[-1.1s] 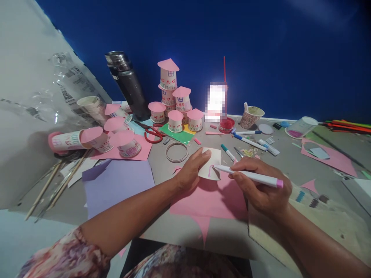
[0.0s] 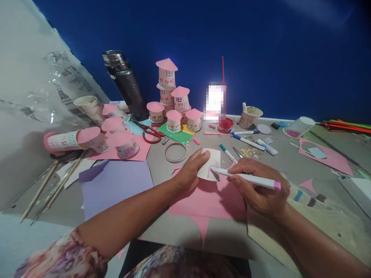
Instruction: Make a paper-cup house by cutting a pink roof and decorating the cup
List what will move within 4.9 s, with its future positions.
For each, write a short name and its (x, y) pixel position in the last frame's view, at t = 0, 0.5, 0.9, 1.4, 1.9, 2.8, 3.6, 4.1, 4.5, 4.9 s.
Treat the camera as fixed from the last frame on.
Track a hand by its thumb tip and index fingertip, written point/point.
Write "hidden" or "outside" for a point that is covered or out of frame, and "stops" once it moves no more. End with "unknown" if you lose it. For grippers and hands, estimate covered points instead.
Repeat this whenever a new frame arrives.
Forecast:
white marker with pink end: (246, 178) (250, 175) (250, 175) (251, 176) (254, 174) (252, 174) (243, 181) (248, 176) stops
left hand: (214, 151)/(214, 155) (213, 150)/(214, 154) (213, 151)/(214, 156) (213, 151)/(214, 157) (211, 149)/(214, 155) (211, 149)/(213, 154) (212, 150)/(212, 157) (209, 148)/(211, 155) (207, 146)/(213, 153) (205, 146)/(213, 153)
right hand: (233, 174)/(227, 176) (236, 168)/(233, 174) (236, 170)/(231, 175) (237, 169)/(232, 175) (239, 166)/(237, 174) (235, 171)/(233, 175) (230, 176)/(226, 180) (234, 173)/(231, 179) stops

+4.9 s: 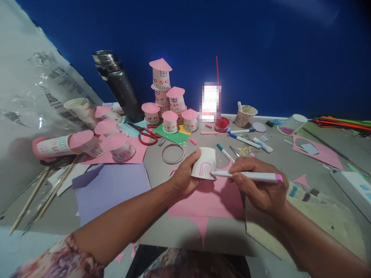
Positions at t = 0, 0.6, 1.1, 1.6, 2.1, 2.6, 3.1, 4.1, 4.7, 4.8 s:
white marker with pink end: (247, 175) (244, 180) (244, 177) (248, 174) (250, 175) (247, 176) (244, 180) (246, 175) (255, 160) (250, 154)
left hand: (202, 146)/(210, 153) (206, 148)/(208, 156) (209, 152)/(211, 156) (208, 151)/(209, 156) (206, 150)/(210, 156) (206, 148)/(209, 156) (207, 150)/(209, 156) (206, 148)/(209, 155) (201, 147)/(211, 151) (201, 146)/(212, 151)
right hand: (234, 173)/(231, 178) (230, 177)/(226, 180) (230, 175)/(227, 182) (233, 172)/(229, 177) (234, 172)/(231, 178) (233, 174)/(230, 179) (228, 178)/(226, 185) (232, 172)/(230, 179) (243, 156)/(235, 152) (239, 153)/(232, 147)

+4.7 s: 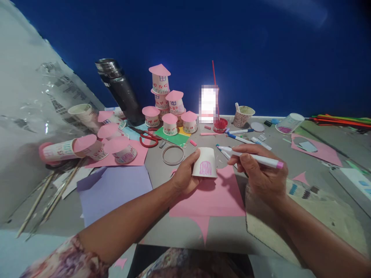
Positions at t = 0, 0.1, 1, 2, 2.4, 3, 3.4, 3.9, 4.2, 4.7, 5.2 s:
white paper cup with pink door drawing: (205, 162) (205, 162) (208, 157) (210, 153) (209, 152) (211, 156) (211, 156) (212, 160) stops
white marker with pink end: (252, 158) (248, 153) (225, 150) (250, 139) (256, 133) (246, 151) (247, 148) (250, 148) (246, 153) stops
left hand: (201, 147)/(211, 151) (200, 147)/(211, 151) (201, 148)/(208, 146) (210, 168)/(206, 144) (208, 167)/(207, 142) (209, 171)/(210, 147) (214, 171)/(210, 147) (211, 173)/(213, 149) stops
right hand: (240, 155)/(233, 151) (237, 152)/(230, 146) (214, 171)/(217, 143) (244, 136)/(237, 134) (268, 117)/(249, 128) (238, 147)/(236, 151) (243, 142)/(238, 149) (238, 143)/(239, 147) (234, 151)/(233, 151) (232, 154)/(229, 154) (232, 153)/(230, 153)

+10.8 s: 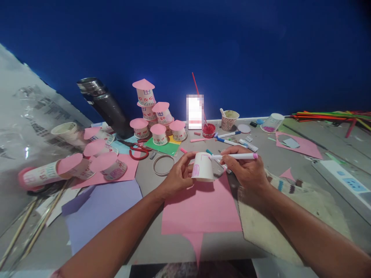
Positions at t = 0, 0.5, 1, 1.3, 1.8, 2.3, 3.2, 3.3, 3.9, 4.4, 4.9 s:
right hand: (223, 156)/(221, 158) (222, 158)/(221, 162) (224, 157)/(221, 160) (223, 158)/(221, 162) (219, 163)/(216, 165) (222, 159)/(221, 163) (221, 159)/(220, 162) (223, 157)/(222, 160) (223, 158)/(221, 164) stops

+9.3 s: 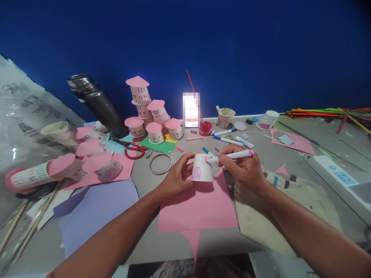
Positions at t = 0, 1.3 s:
white marker with pink end: (231, 157) (218, 153)
left hand: (198, 185)/(201, 157) (199, 181)/(193, 147)
right hand: (219, 157)/(219, 162) (208, 175)/(206, 145)

